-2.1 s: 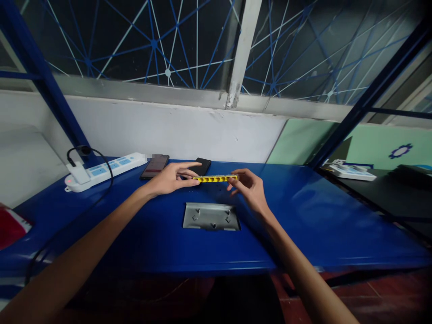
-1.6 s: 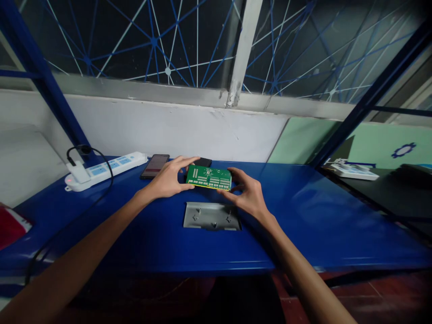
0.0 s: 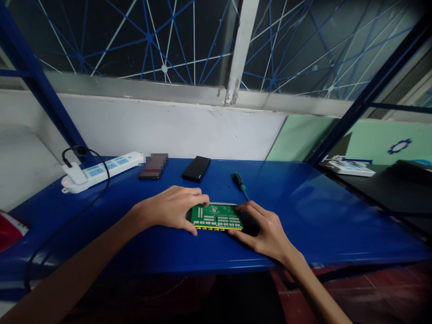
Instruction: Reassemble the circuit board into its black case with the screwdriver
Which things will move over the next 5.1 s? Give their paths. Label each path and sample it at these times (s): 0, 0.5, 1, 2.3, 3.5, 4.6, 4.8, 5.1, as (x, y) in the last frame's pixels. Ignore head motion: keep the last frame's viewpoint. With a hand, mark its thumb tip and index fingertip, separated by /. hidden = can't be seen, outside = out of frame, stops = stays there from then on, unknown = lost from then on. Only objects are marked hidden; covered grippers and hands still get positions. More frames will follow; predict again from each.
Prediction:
green and black screwdriver: (240, 184) (240, 184) (240, 184) (248, 175) (221, 177) (226, 171) stops
left hand: (198, 235)/(206, 208) (198, 236)/(203, 212) (196, 235)/(200, 214) (216, 233)/(225, 210) (189, 192)/(201, 191) (197, 188)/(197, 189) stops
right hand: (233, 231)/(235, 213) (232, 232)/(234, 214) (231, 232)/(234, 214) (249, 157)/(251, 168) (228, 167)/(229, 169) (237, 160)/(235, 165) stops

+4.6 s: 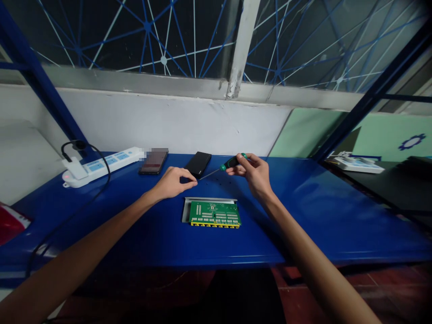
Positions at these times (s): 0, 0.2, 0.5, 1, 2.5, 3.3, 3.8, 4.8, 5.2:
green and black screwdriver: (227, 166) (226, 166) (226, 165) (226, 166) (244, 173) (241, 175) (233, 166) (237, 167) (238, 166)
left hand: (197, 183)/(198, 184) (197, 183)/(197, 184) (197, 183)/(197, 184) (198, 182)/(198, 183) (225, 227)/(229, 210) (225, 227)/(230, 209) (222, 220)/(227, 203) (225, 224)/(228, 202) (224, 222)/(225, 206)
right hand: (239, 155)/(237, 160) (238, 155)/(237, 160) (238, 156)/(236, 160) (238, 155)/(237, 160) (248, 157)/(248, 153) (243, 165)/(240, 152) (229, 163)/(227, 146) (238, 161)/(238, 143) (236, 162)/(240, 141)

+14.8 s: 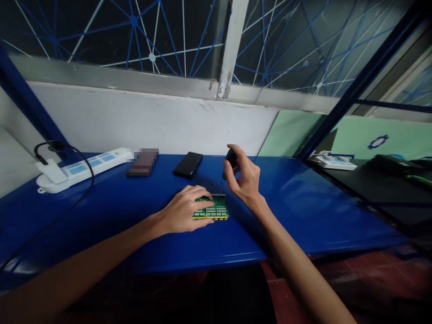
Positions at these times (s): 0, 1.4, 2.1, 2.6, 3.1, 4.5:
green and black screwdriver: (228, 165) (224, 164) (210, 175) (210, 175) (212, 171) (221, 163)
left hand: (213, 220)/(216, 206) (176, 178)/(179, 178) (178, 186)/(185, 186) (179, 187)/(185, 186) (183, 185)/(185, 184) (195, 188)/(196, 189)
right hand: (225, 164)/(227, 148) (220, 162)/(229, 156) (203, 177)/(211, 170) (203, 176)/(211, 170) (206, 173)/(215, 167) (219, 161)/(230, 148)

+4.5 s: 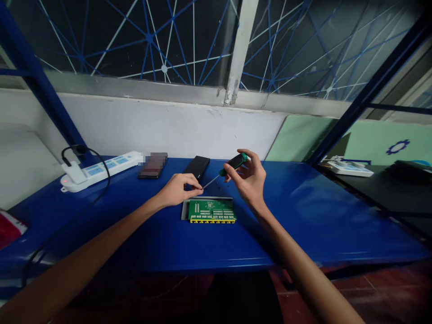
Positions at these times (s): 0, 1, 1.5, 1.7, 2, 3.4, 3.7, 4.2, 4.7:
green and black screwdriver: (228, 167) (228, 172) (223, 177) (223, 177) stops
left hand: (203, 191)/(203, 192) (214, 207)/(215, 207) (214, 211)/(214, 211) (214, 212)/(214, 211) (214, 212)/(215, 211) (215, 211)/(215, 209) stops
right hand: (226, 165)/(237, 153) (220, 176)/(233, 152) (217, 182)/(227, 158) (217, 182)/(227, 159) (217, 184)/(225, 160) stops

